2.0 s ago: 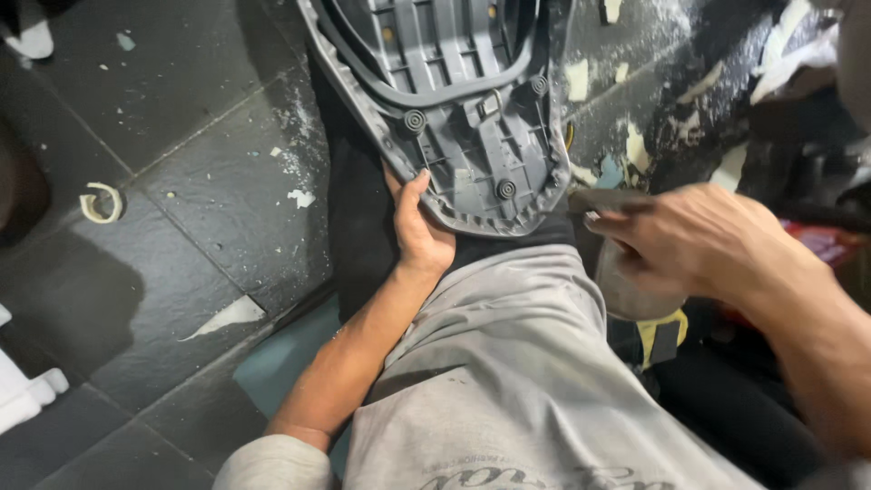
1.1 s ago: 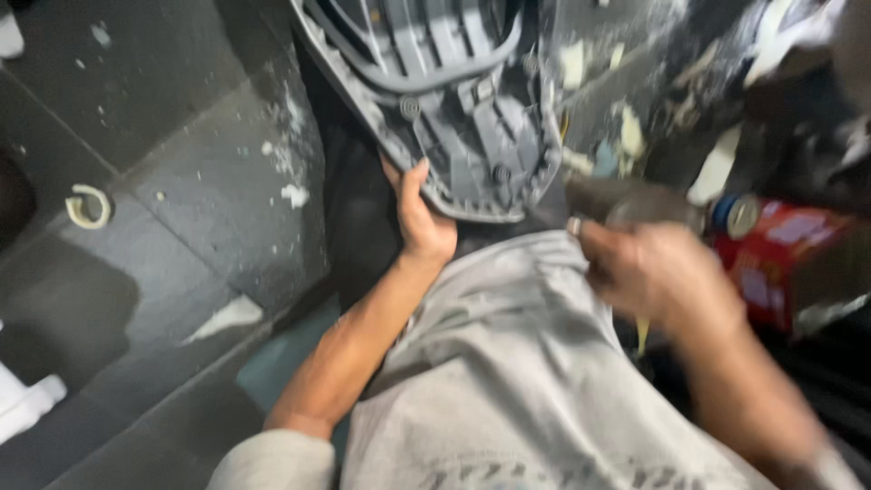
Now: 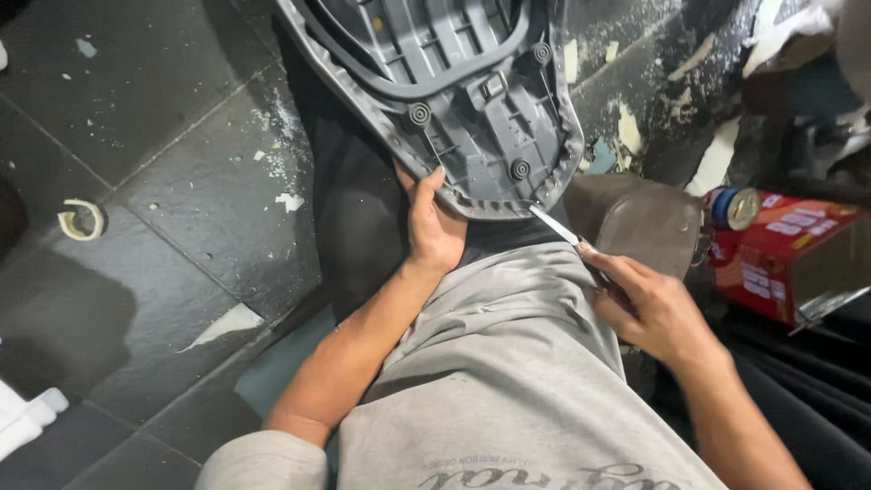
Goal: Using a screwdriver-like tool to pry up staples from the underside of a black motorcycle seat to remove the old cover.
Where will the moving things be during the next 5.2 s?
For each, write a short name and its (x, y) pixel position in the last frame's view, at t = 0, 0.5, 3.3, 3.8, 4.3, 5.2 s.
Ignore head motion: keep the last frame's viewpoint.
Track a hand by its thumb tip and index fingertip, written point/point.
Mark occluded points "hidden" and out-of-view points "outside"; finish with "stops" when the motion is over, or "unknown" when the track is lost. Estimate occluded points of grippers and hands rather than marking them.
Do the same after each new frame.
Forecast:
black motorcycle seat: (435, 71) (426, 42) outside (276, 60) (253, 104) (188, 198)
orange-handled scissors: (578, 246) (548, 237) (687, 141) (708, 82) (635, 44) (609, 111)
right hand: (591, 306)/(581, 258) (558, 293)/(553, 250) (648, 177)/(678, 120) (667, 104)/(729, 44) (605, 73)/(647, 22) (617, 173)/(614, 125)

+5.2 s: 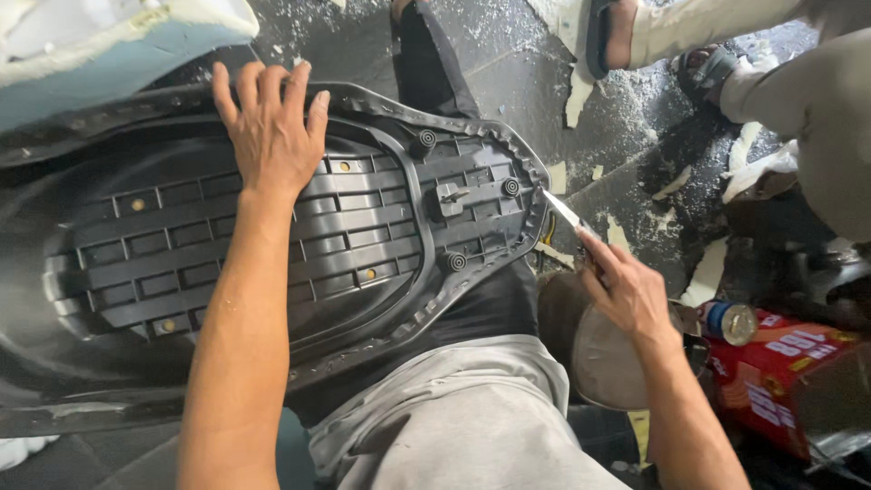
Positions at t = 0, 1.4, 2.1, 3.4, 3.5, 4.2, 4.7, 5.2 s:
black motorcycle seat: (211, 252) (202, 237) (192, 233) (202, 246) (205, 244) (207, 243) (195, 244) (219, 240)
orange-handled scissors: (576, 225) (571, 207) (562, 181) (567, 228) (568, 221) (564, 234) (535, 232) (546, 221)
left hand: (327, 101)/(307, 74) (324, 90)/(300, 77) (307, 75)/(283, 72) (326, 87)/(298, 87) (327, 88)/(299, 85) (324, 84)/(300, 82) (308, 88)/(291, 81) (325, 91)/(306, 92)
right hand: (584, 277)/(581, 236) (583, 253)/(574, 222) (602, 236)/(579, 203) (585, 274)/(570, 233) (591, 264)/(571, 223) (570, 276)/(568, 238) (527, 275)/(535, 245) (564, 261)/(547, 220)

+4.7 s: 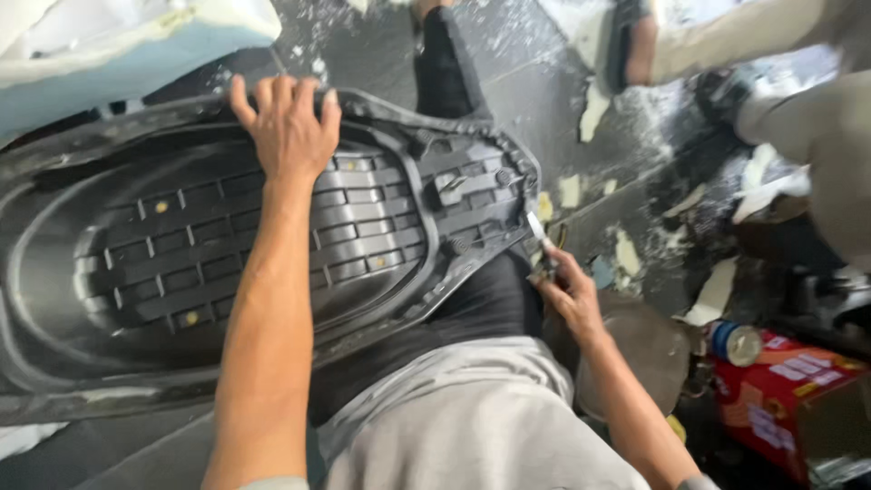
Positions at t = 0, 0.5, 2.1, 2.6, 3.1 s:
black motorcycle seat: (218, 245) (240, 241) (220, 224) (232, 238) (226, 239)
orange-handled scissors: (547, 246) (558, 236) (535, 247) (550, 263) (531, 259)
left hand: (335, 98)/(318, 90) (350, 100)/(331, 100) (346, 71)/(315, 64) (353, 77)/(324, 82) (338, 63)/(321, 65)
right hand: (537, 288)/(546, 259) (574, 276)/(559, 234) (531, 285)/(532, 255) (552, 301)/(548, 258) (526, 296)/(532, 260)

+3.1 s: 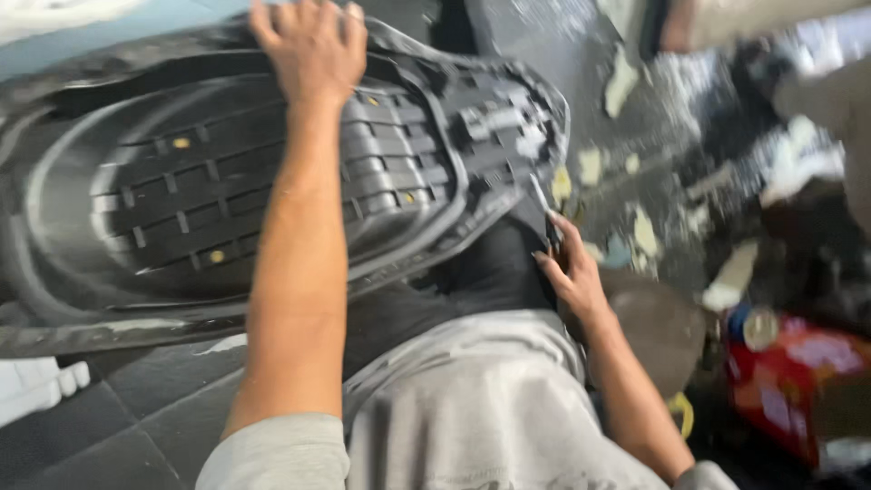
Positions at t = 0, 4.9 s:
right hand: (545, 263)/(553, 226) (549, 246)/(543, 212)

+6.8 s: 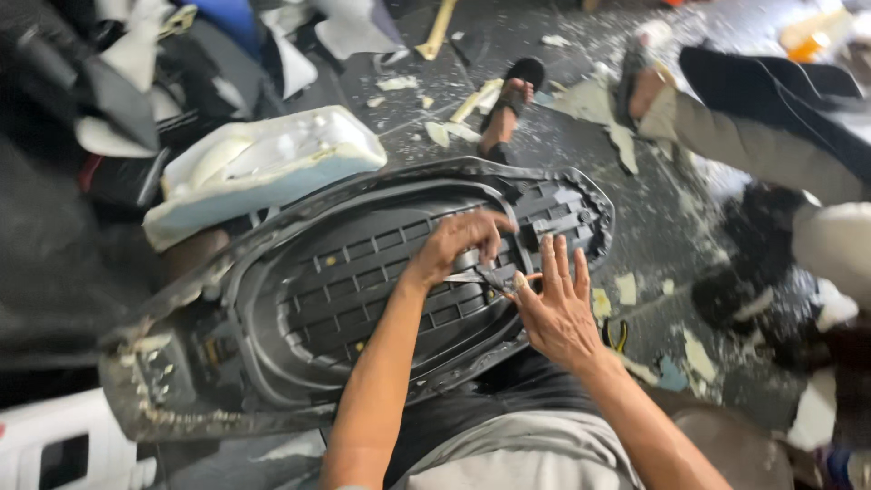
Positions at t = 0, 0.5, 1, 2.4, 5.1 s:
orange-handled scissors: (495, 279) (518, 278) (526, 276) (507, 287) (582, 348)
left hand: (486, 230)/(512, 229) (506, 267)/(525, 231) (533, 281)/(548, 232) (532, 259)/(552, 242) unknown
right hand: (521, 306)/(512, 282) (554, 290)/(520, 274) (557, 295)/(534, 283) (616, 299)/(565, 271) (601, 392)/(587, 348)

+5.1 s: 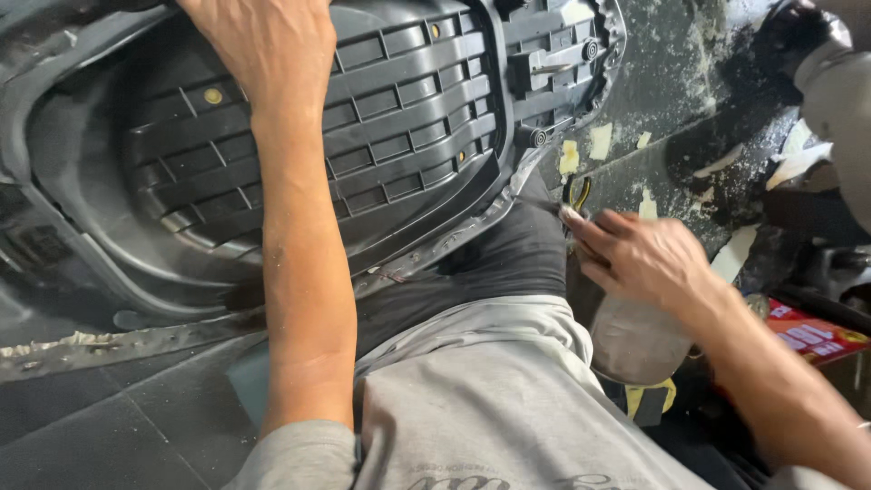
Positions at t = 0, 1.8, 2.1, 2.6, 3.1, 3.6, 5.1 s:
orange-handled scissors: (568, 216) (543, 268) (546, 235) (613, 209) (610, 193) stops
yellow-handled pliers: (577, 193) (577, 193) (577, 193) (577, 193) (577, 193) (581, 186) (557, 226)
right hand: (581, 268)/(572, 216) (547, 311)/(543, 274) (558, 272)/(564, 256) (609, 245)/(628, 213) (595, 195)/(603, 183) (594, 185)/(630, 178) (560, 250)/(550, 222)

